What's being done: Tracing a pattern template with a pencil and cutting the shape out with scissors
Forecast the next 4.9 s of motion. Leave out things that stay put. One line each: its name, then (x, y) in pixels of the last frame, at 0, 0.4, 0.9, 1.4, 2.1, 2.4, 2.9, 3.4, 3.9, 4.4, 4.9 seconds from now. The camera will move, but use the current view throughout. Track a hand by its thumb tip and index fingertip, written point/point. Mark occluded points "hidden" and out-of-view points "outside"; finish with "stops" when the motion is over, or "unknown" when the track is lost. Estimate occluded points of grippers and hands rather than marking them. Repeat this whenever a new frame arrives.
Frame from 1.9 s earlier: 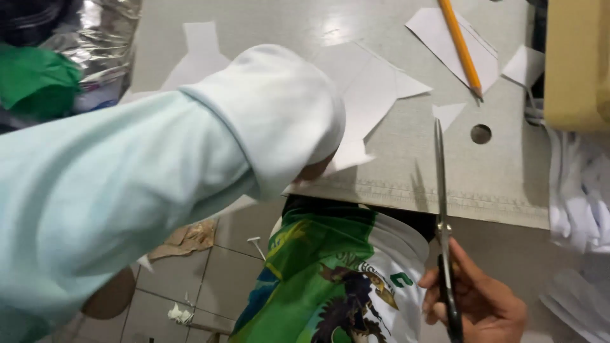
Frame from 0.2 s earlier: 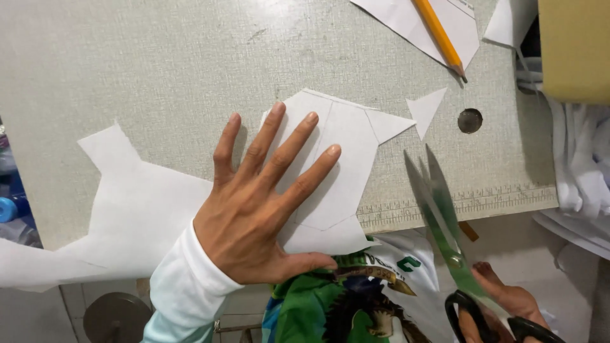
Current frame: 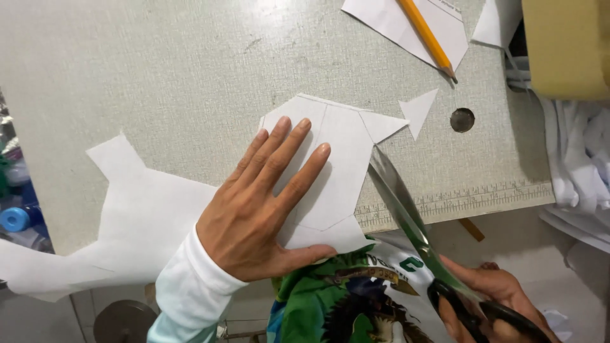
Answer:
black-handled metal scissors: (432, 259) (407, 233) (410, 233) (407, 232) (409, 233) (415, 237) (413, 237) (417, 236) (420, 238) (420, 241) (421, 234)
left hand: (340, 255)/(326, 152) (338, 254)/(330, 163) (337, 256)/(330, 169) (338, 251)/(330, 168) (337, 250)/(330, 168) (338, 249)/(331, 168) (337, 247)/(332, 169) (335, 245)/(331, 170) (334, 244)/(331, 169) (334, 244)/(332, 169) (331, 249)/(333, 169)
right hand: (495, 307)/(439, 253) (434, 303)/(418, 234) (430, 309)/(424, 238) (423, 308)/(420, 236) (427, 287)/(420, 236) (435, 252)/(424, 287) (440, 298)/(421, 245) (436, 272)/(431, 271) (446, 287)/(431, 255) (445, 286)/(425, 251) (435, 315)/(437, 244)

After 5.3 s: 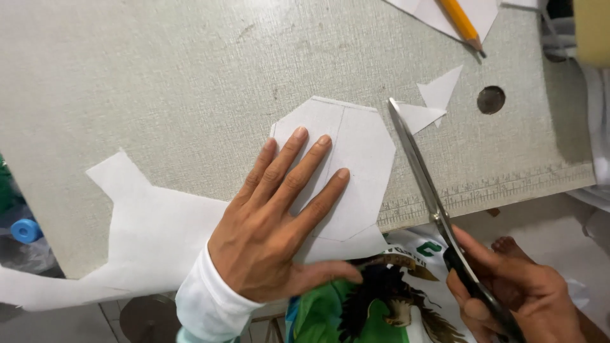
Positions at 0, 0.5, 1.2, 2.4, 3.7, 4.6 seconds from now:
black-handled metal scissors: (440, 218) (481, 217) (471, 255) (453, 242) stops
large white paper sheet with traced octagon: (198, 229) (122, 138) (139, 159) (160, 145) (170, 142) (173, 138)
left hand: (363, 279)/(346, 172) (263, 204)/(340, 164) (341, 228)/(330, 180) (338, 227)/(328, 204) (342, 223)/(329, 202) (343, 222)/(331, 202)
right hand: (481, 281)/(459, 232) (499, 304)/(498, 230) (511, 316)/(489, 258) (480, 311)/(468, 248) (492, 308)/(465, 256) (490, 319)/(472, 257)

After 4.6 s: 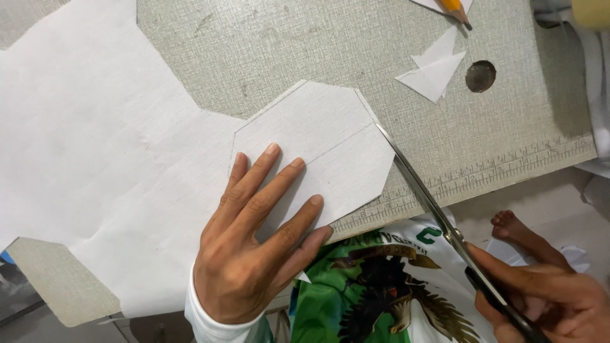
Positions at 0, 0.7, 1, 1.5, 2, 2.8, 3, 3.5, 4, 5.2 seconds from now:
black-handled metal scissors: (454, 236) (443, 229) (433, 219) (432, 219) (434, 224) (428, 216) (427, 215) (425, 216) (419, 213) (491, 180)
large white paper sheet with traced octagon: (133, 157) (126, 151) (117, 155) (122, 152) (122, 150) (125, 149) (125, 148) (132, 146) (130, 149) (113, 179)
left hand: (333, 228)/(317, 208) (332, 231)/(317, 208) (330, 231)/(317, 203) (332, 230)/(317, 207) (331, 230)/(317, 206) (333, 230)/(320, 207) (333, 229)/(320, 206) (337, 229)/(325, 203) (334, 231)/(322, 206) (265, 223)/(218, 188)
right hand: (496, 308)/(474, 246) (495, 294)/(467, 238) (476, 296)/(453, 232) (471, 293)/(457, 233) (469, 296)/(458, 229) (460, 296)/(446, 228) (458, 298)/(441, 224) (456, 294)/(450, 228) (446, 298)/(436, 223) (513, 276)/(508, 194)

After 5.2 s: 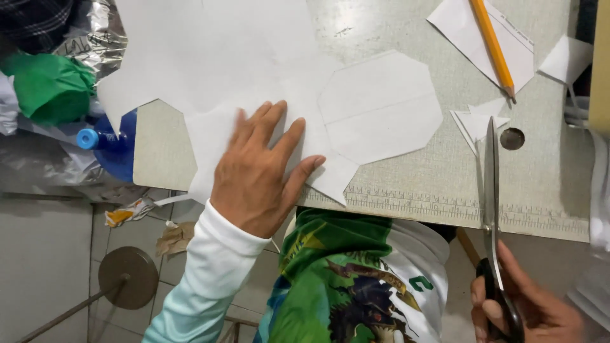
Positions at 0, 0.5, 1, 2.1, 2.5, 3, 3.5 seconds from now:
black-handled metal scissors: (491, 230) (487, 282) (488, 306) (466, 273) (468, 276) (485, 289) (502, 302)
large white paper sheet with traced octagon: (253, 81) (263, 89) (267, 96) (275, 103) stops
left hand: (320, 158)/(300, 123) (349, 212)/(312, 122) (340, 217)/(309, 137) (337, 198)/(307, 142) stops
right hand: (483, 317)/(501, 248) (521, 331)/(486, 291) outside/(495, 312) (541, 307)/(485, 278) (546, 316)/(488, 282) (547, 342)/(507, 292) (539, 329)/outside

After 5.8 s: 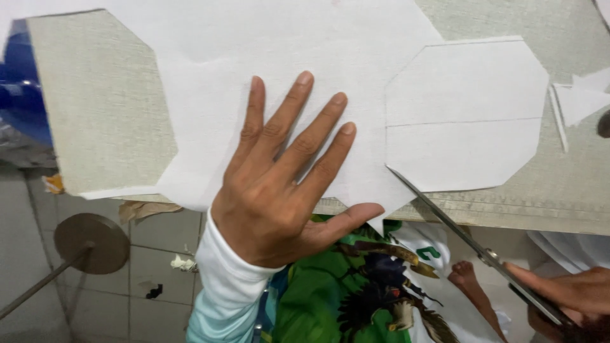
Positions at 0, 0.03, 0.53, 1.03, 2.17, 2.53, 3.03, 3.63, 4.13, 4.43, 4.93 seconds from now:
black-handled metal scissors: hidden hidden (491, 251) (493, 253) (462, 280) (456, 282) (449, 287) (433, 281) (424, 280) stops
large white paper sheet with traced octagon: (300, 65) (302, 66) (299, 70) (302, 71) (322, 47) (316, 49) (314, 51) (316, 50) (324, 48) stops
left hand: (394, 212)/(358, 128) (395, 213)/(359, 128) (394, 218)/(355, 137) (417, 219)/(377, 141) (444, 223)/(441, 223) (444, 219)/(438, 217) (437, 207)/(432, 212) (437, 205)/(432, 213) (441, 204)/(438, 212) (438, 206)/(438, 212) (435, 206)/(439, 214)

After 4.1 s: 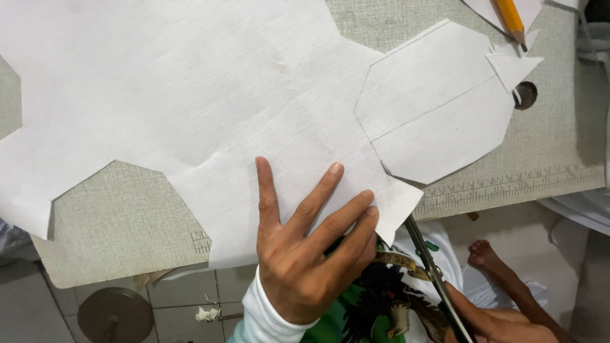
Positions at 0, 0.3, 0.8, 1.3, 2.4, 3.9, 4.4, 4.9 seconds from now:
black-handled metal scissors: (434, 272) (433, 271) (432, 269) (429, 264) (420, 254) (404, 242) (489, 208) (485, 175)
large white paper sheet with traced octagon: (234, 110) (234, 109) (234, 109) (239, 112) (247, 113) (252, 94) (247, 61) outside
left hand: (376, 213)/(375, 221) (375, 215)/(374, 221) (372, 216)/(376, 223) (375, 223)/(376, 227) (374, 228)/(378, 236) (378, 246)/(377, 240) (258, 125)/(166, 54) outside
right hand: (463, 316)/(455, 274) (483, 289)/(454, 285) (470, 315)/(465, 277) (476, 323)/(451, 275) (434, 322)/(441, 260) (457, 275)/(433, 262) (537, 256)/(497, 220) (498, 259)/(494, 185)

